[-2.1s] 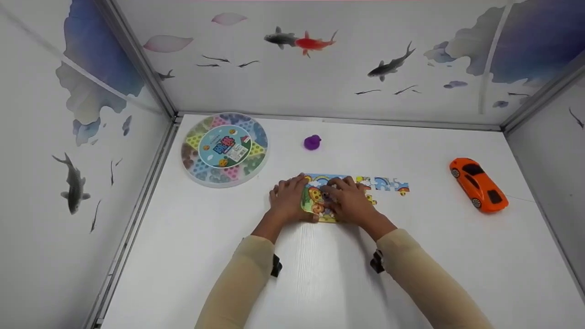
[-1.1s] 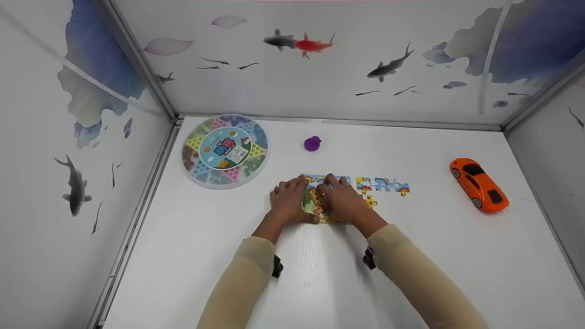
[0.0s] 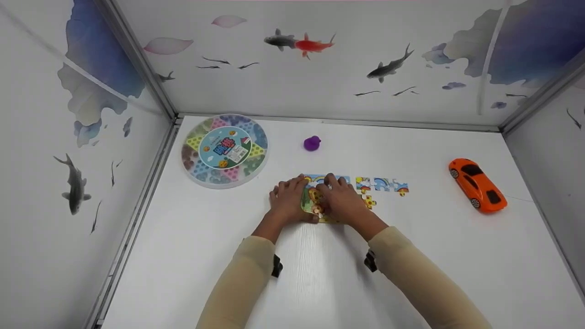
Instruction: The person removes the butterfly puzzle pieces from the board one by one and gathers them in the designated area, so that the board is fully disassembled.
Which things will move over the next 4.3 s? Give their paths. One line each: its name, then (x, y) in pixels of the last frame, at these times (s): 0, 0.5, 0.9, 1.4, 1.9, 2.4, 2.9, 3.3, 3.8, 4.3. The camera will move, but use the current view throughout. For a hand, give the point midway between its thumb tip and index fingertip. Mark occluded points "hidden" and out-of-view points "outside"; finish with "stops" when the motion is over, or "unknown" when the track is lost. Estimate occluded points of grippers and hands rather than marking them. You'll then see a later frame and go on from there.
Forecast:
purple butterfly face puzzle piece: hidden (326, 198) (325, 198) (329, 199) (342, 200) (357, 202) (373, 203) (387, 205) stops
right hand: (324, 199) (326, 201) (327, 205) (329, 204) (341, 205) (356, 206) (372, 207) (385, 210) stops

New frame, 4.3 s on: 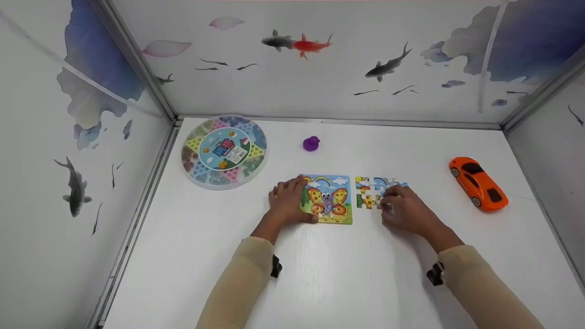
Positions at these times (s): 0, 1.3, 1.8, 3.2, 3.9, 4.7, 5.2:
right hand: (383, 211) (377, 206) (351, 205) (339, 199) stops

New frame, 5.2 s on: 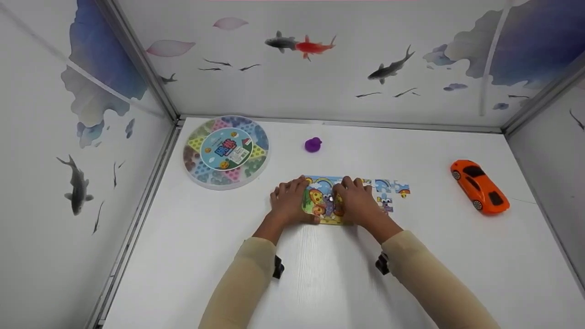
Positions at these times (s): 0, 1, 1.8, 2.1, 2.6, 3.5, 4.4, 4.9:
yellow butterfly wing puzzle piece: (339, 199) (340, 199) (354, 198) (367, 199) (385, 202) (404, 204) stops
right hand: (340, 205) (340, 202) (355, 201) (367, 202) (389, 204) (405, 209) stops

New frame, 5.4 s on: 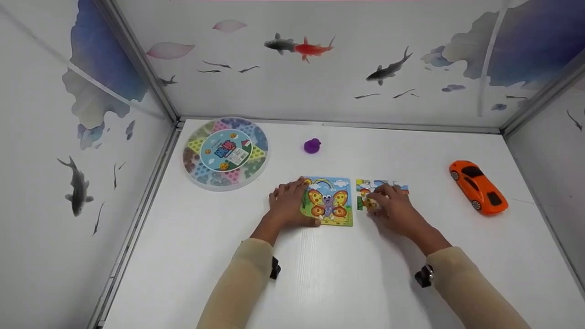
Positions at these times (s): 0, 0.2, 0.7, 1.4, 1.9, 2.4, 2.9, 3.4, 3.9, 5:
green corner puzzle piece: (312, 215) (312, 215) (312, 215) (309, 214) (309, 213) (309, 213) (308, 214) (308, 212) (309, 213) (345, 215)
right hand: (371, 206) (354, 206) (321, 210) (310, 216) (310, 211) (309, 208) (308, 211) (307, 214) (310, 216) (348, 220)

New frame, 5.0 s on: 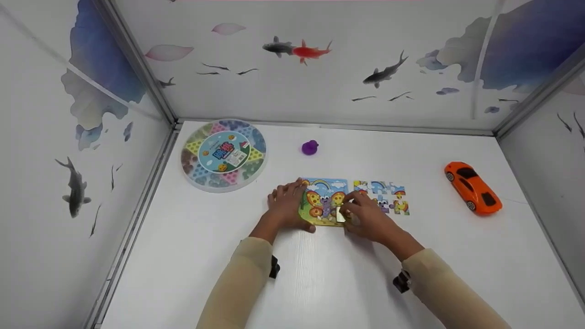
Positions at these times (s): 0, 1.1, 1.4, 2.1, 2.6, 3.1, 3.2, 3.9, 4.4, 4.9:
green corner puzzle piece: (343, 216) (365, 221) stops
right hand: (346, 221) (365, 228) (364, 228) (364, 228) (362, 227) (346, 216) (342, 216) (323, 213) stops

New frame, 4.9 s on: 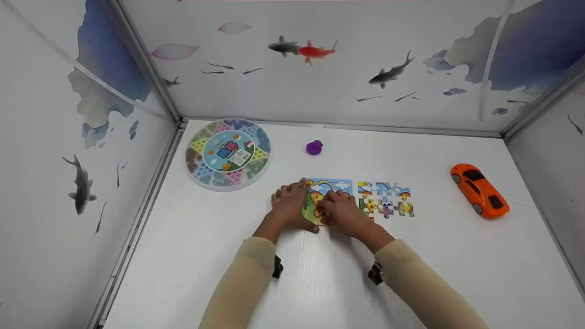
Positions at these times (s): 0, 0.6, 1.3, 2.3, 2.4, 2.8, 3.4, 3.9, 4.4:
butterfly tail edge puzzle piece: (324, 217) (322, 216) (322, 215) (321, 214) (322, 214) (329, 214) (350, 215) (371, 218) (386, 222)
right hand: (323, 214) (324, 215) (324, 213) (324, 216) (324, 216) (330, 213) (351, 211) (373, 217) (387, 222)

